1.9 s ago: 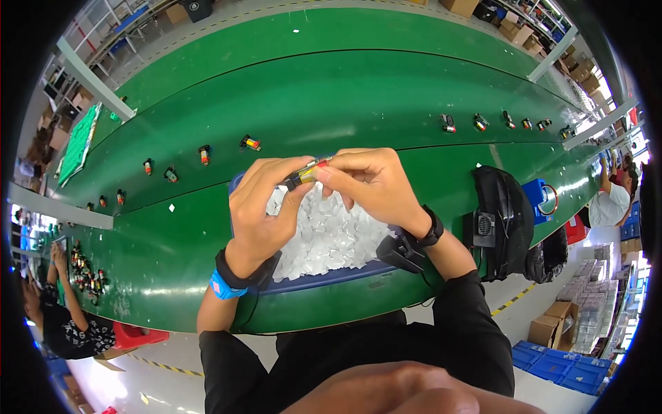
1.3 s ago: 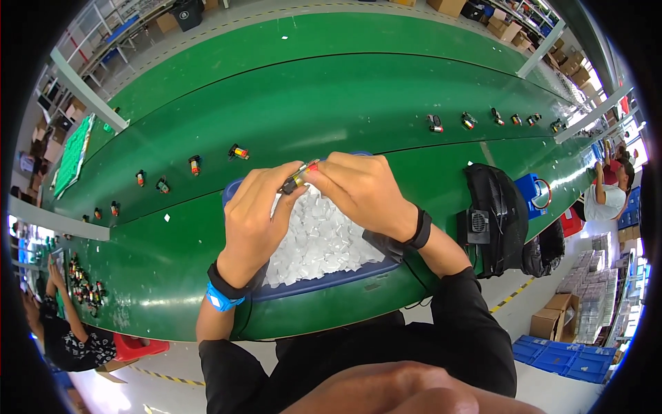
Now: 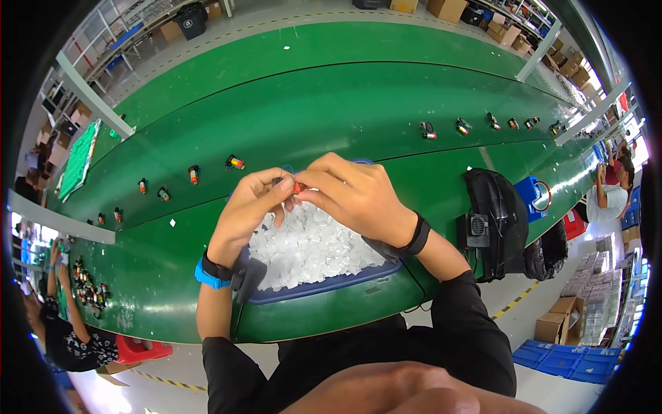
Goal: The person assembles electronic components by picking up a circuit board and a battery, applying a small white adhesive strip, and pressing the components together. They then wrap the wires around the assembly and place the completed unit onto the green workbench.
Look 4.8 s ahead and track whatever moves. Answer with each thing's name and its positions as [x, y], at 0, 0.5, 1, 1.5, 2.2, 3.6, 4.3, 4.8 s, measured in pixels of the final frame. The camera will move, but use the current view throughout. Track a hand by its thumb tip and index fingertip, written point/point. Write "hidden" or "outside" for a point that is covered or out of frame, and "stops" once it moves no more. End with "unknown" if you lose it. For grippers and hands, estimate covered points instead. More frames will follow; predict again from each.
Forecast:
battery and circuit board assembly: [292, 186] [275, 156] stops
left hand: [289, 177]/[299, 192] [277, 136]/[269, 139] [183, 170]/[215, 145] [235, 143]/[238, 181] [309, 192]/[304, 199] [327, 232]/[302, 239] [356, 293]/[311, 284] [353, 309]/[313, 299]
right hand: [305, 199]/[303, 177] [303, 204]/[300, 185] [348, 167]/[358, 165] [304, 222]/[298, 168] [306, 209]/[292, 176] [300, 230]/[280, 192] [306, 252]/[278, 243] [307, 265]/[276, 230]

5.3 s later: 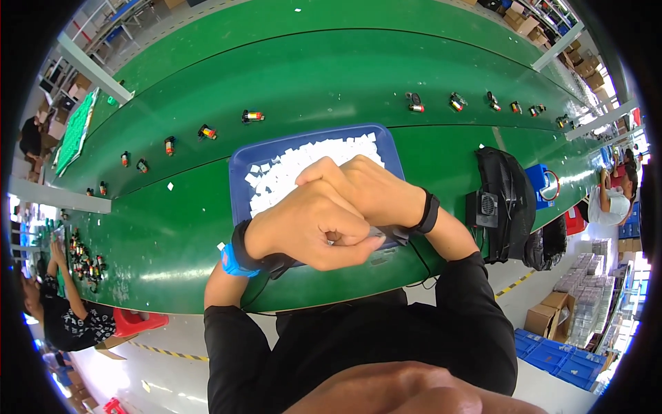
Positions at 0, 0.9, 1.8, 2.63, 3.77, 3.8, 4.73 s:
battery and circuit board assembly: [415, 102] [407, 104] [338, 115] [320, 118] [323, 128] stops
left hand: [373, 242]/[323, 242] [318, 124]/[285, 145] [309, 108]/[323, 116] [320, 132]/[317, 118] [321, 134]/[313, 123] [319, 134]/[311, 122] [315, 135]/[316, 105]
right hand: [318, 206]/[306, 177] [404, 99]/[415, 88] [350, 130]/[351, 98] [341, 125]/[344, 115] [340, 135]/[335, 113] [340, 134]/[335, 112] [340, 142]/[343, 123]

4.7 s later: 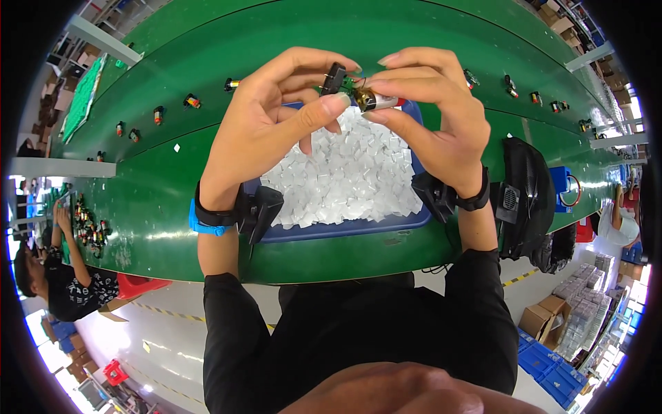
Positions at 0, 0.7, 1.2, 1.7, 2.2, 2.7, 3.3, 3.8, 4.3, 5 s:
battery and circuit board assembly: [361, 92] [355, 93] [362, 86] [371, 86] [384, 95] [362, 83] [266, 73] [256, 77] [236, 85] [236, 85]
battery and circuit board assembly: [471, 79] [471, 79] [471, 79] [471, 79] [471, 79] [471, 79] [471, 79] [447, 74] [342, 72] [351, 73]
left hand: [344, 101]/[345, 67] [346, 103]/[354, 76] [361, 100]/[367, 69] [351, 99]/[358, 59] [364, 111]/[371, 74] [352, 87]/[363, 75] [280, 76]/[270, 75] [292, 62]/[279, 39] [339, 72]/[346, 77] [340, 109]/[352, 78]
right hand: [371, 113]/[378, 92] [372, 105]/[391, 111] [378, 100]/[404, 89] [372, 106]/[387, 87] [381, 108]/[387, 106] [387, 100]/[394, 85] [449, 60]/[458, 54] [450, 74]/[459, 76] [387, 81]/[378, 71] [384, 107]/[373, 93]

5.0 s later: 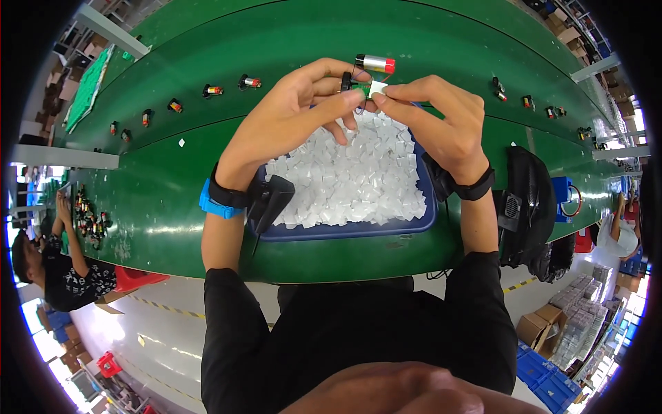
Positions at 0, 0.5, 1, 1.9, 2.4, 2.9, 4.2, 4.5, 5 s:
battery and circuit board assembly: [367, 76] [375, 70] [384, 78] [358, 63] [376, 106] [370, 99] [381, 81] [379, 90] [323, 65]
left hand: [351, 111]/[364, 80] [360, 104]/[365, 73] [370, 108]/[367, 72] [347, 88]/[341, 57] [351, 99]/[359, 103] [357, 96]/[362, 84] [369, 102]/[371, 62] [369, 103]/[375, 71] [316, 60]/[319, 77]
right hand: [394, 111]/[385, 97] [391, 98]/[389, 83] [391, 92]/[395, 77] [388, 101]/[389, 85] [384, 110]/[388, 91] [391, 109]/[389, 96] [396, 94]/[392, 77] [394, 99]/[387, 87] [390, 69]/[400, 61]

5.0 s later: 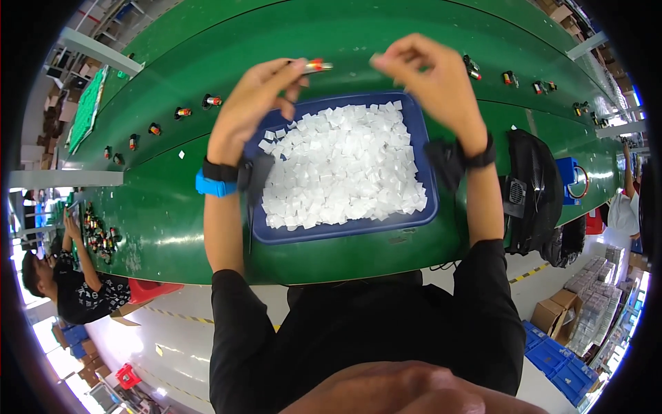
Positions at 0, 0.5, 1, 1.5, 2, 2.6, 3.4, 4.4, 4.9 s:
battery and circuit board assembly: [310, 66] [256, 90] [249, 91] [242, 92] [239, 90] [237, 89] [208, 103] stops
battery and circuit board assembly: [472, 68] [472, 70] [393, 45] [335, 103] [337, 108] [335, 109] [337, 77] [338, 75] [346, 87]
left hand: [304, 62]/[309, 79] [259, 86]/[256, 95] [284, 48]/[302, 70] [232, 71]/[228, 69] [237, 96]/[232, 86] [234, 95]/[227, 86] [353, 99]/[348, 91] [337, 78]/[341, 73] [347, 91]/[347, 85]
right hand: [379, 64]/[389, 55] [476, 71]/[481, 63] [401, 51]/[406, 46] [353, 96]/[360, 88] [353, 107]/[360, 93] [351, 109]/[359, 96] [365, 88]/[365, 78] [366, 85]/[369, 73] [359, 91]/[357, 73]

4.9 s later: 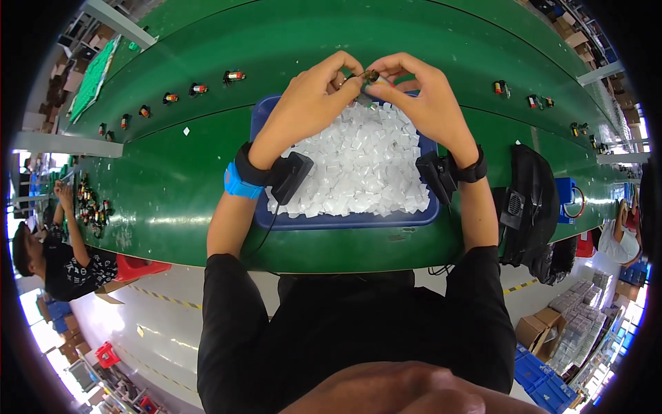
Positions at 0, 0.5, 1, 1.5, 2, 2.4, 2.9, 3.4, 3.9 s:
battery and circuit board assembly: [366, 80] [373, 88] [359, 79] [367, 56] [390, 64] [398, 74] [400, 82] [281, 46] [248, 73]
battery and circuit board assembly: [501, 89] [501, 89] [501, 89] [501, 89] [501, 89] [501, 89] [501, 89] [492, 82] [489, 80]
left hand: [364, 84]/[363, 79] [362, 92]/[361, 76] [362, 87]/[370, 75] [362, 65]/[369, 47] [373, 82]/[378, 48] [377, 92]/[384, 53] [377, 98]/[386, 64] [285, 46]/[286, 48] [227, 40]/[216, 39]
right hand: [375, 85]/[375, 68] [382, 103]/[383, 83] [383, 91]/[376, 75] [391, 75]/[396, 52] [389, 79]/[391, 63] [383, 101]/[398, 77] [394, 96]/[393, 84] [440, 37]/[440, 34] [484, 79]/[490, 84]

